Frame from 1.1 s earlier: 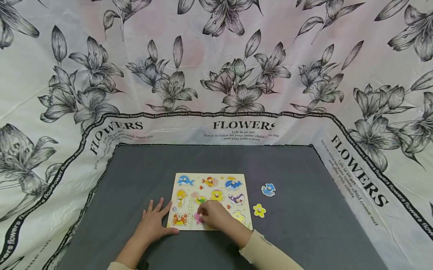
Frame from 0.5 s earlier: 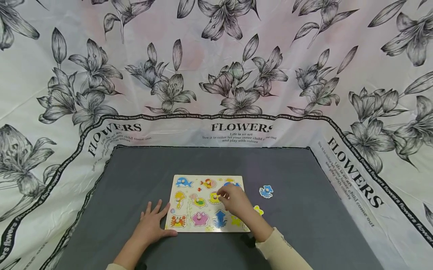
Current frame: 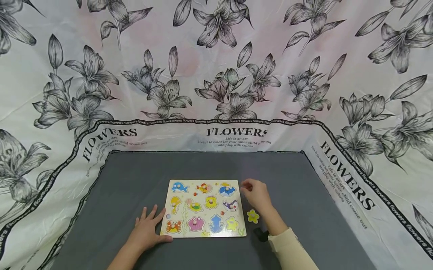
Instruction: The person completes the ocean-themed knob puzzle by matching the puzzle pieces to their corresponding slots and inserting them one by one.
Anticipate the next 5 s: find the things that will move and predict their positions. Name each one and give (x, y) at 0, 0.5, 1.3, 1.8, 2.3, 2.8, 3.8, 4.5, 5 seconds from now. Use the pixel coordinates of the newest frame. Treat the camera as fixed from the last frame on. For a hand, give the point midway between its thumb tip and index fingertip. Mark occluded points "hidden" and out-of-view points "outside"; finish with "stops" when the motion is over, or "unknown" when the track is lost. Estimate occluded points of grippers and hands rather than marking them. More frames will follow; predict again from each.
blue squid puzzle piece: (261, 195) (260, 196) (261, 196) (259, 193) (249, 190) (236, 196) (217, 219) (215, 224) (215, 224)
right hand: (243, 186) (259, 188) (265, 192) (262, 189) (252, 187) (238, 193) (220, 214) (217, 221) (218, 218)

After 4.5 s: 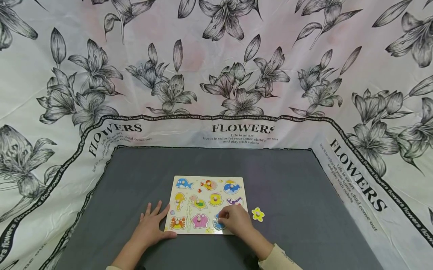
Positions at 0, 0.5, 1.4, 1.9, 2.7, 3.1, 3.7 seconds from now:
yellow starfish puzzle piece: (258, 214) (258, 214) (258, 214) (259, 215) (255, 213) (243, 218) (237, 222)
right hand: (221, 219) (223, 216) (254, 203) (262, 210) (258, 212) (247, 216) (240, 222)

